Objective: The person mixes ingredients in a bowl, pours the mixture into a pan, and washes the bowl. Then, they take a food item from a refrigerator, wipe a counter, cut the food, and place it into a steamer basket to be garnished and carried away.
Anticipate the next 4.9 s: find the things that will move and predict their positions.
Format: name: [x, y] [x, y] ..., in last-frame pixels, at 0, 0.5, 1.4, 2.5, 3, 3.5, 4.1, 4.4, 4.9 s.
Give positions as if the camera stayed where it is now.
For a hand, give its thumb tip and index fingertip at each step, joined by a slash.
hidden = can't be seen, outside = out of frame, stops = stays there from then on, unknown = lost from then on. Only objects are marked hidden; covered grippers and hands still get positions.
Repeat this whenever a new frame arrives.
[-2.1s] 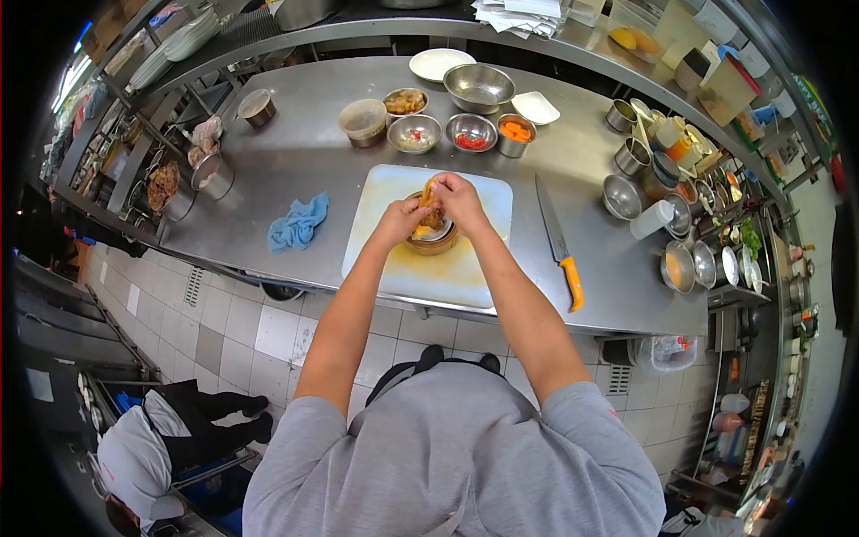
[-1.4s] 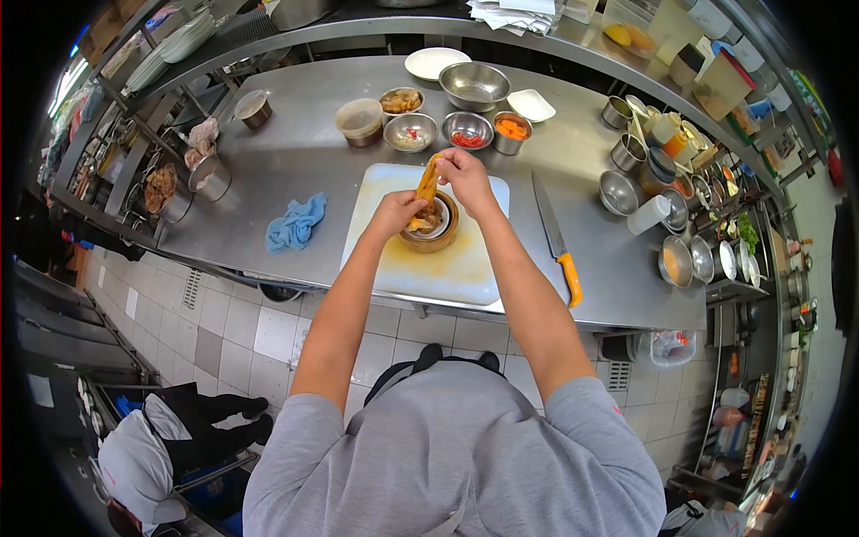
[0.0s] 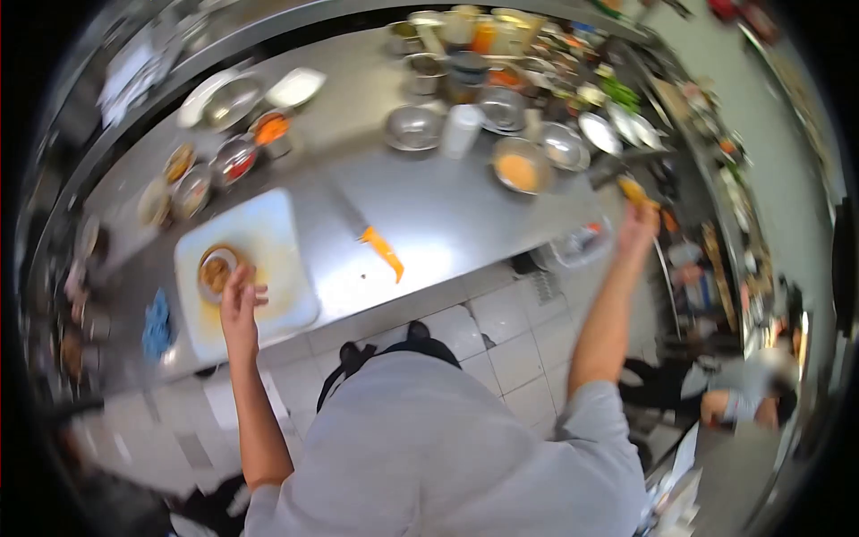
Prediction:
blue cloth: [157, 326] [157, 326] [260, 257] [425, 293] [381, 243] [348, 318] [163, 382] [160, 332] [153, 324]
large knife with orange handle: [362, 228] [362, 228] [398, 216] [521, 273] [546, 274] [455, 257] [358, 224] [301, 194] [301, 194]
left hand: [249, 288]/[243, 268] [165, 358]/[149, 349] [249, 263]/[241, 249] [424, 316]/[415, 299] [394, 249]/[387, 236] [364, 331]/[369, 324] [163, 373]/[155, 372] [155, 318]/[149, 316] [155, 318]/[150, 313]
right hand: [644, 207]/[641, 206] [466, 232]/[473, 217] [420, 280]/[421, 260] [529, 332]/[529, 316] [546, 341]/[548, 323] [484, 320]/[482, 298] [373, 259]/[370, 239] [231, 222]/[228, 210] [191, 199]/[190, 189]

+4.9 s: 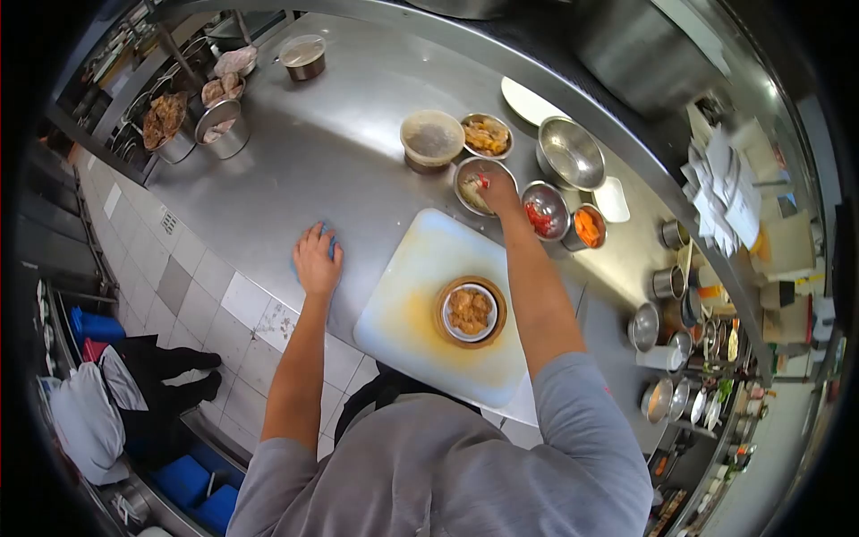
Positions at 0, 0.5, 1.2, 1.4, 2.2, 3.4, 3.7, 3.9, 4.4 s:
pinch of minced garlic and chili: [482, 183] [482, 194] [477, 304] [478, 305] [478, 305] [478, 305] [478, 305] hidden hidden
pinch of red chili slices: hidden hidden hidden hidden [532, 219] [552, 220] [518, 271] [475, 306] [472, 304]
left hand: [334, 246]/[330, 233] [335, 245]/[331, 234] [337, 245]/[334, 234] [338, 246]/[334, 234] [336, 245]/[333, 233] [336, 245]/[333, 234] [338, 247]/[334, 235] [339, 247]/[335, 235] [347, 258]/[342, 237]
right hand: [480, 190]/[483, 177] [476, 193]/[477, 191] [490, 303]/[486, 300] [503, 303]/[501, 297] [539, 216]/[542, 217] [551, 222]/[553, 220] [523, 272]/[519, 272] [490, 309]/[487, 305] [503, 318]/[507, 311]

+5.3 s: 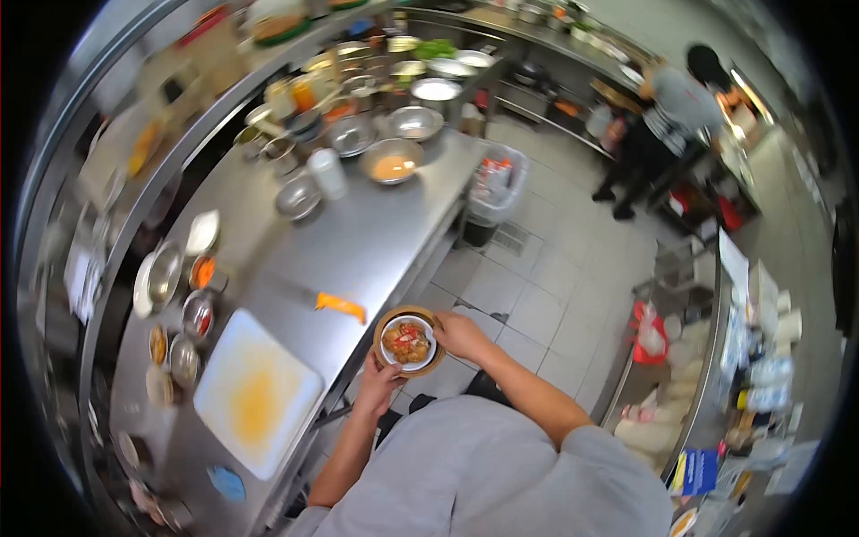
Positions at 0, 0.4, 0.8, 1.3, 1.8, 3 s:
bamboo steamer basket with dish of food: [408, 341] [546, 257] [575, 178] [566, 108] [545, 59] [431, 20]
pinch of red chili slices: [405, 336] [539, 252] [573, 177] [562, 108] [540, 60] [428, 16]
left hand: [398, 364]/[386, 342] [535, 272]/[523, 259] [564, 182]/[557, 178] [561, 109]/[554, 108] [544, 60]/[537, 62] [438, 13]/[434, 18]
right hand: [435, 327]/[438, 322] [567, 253]/[569, 246] [595, 177]/[595, 175] [626, 252]/[626, 254] [587, 111]/[586, 112] outside

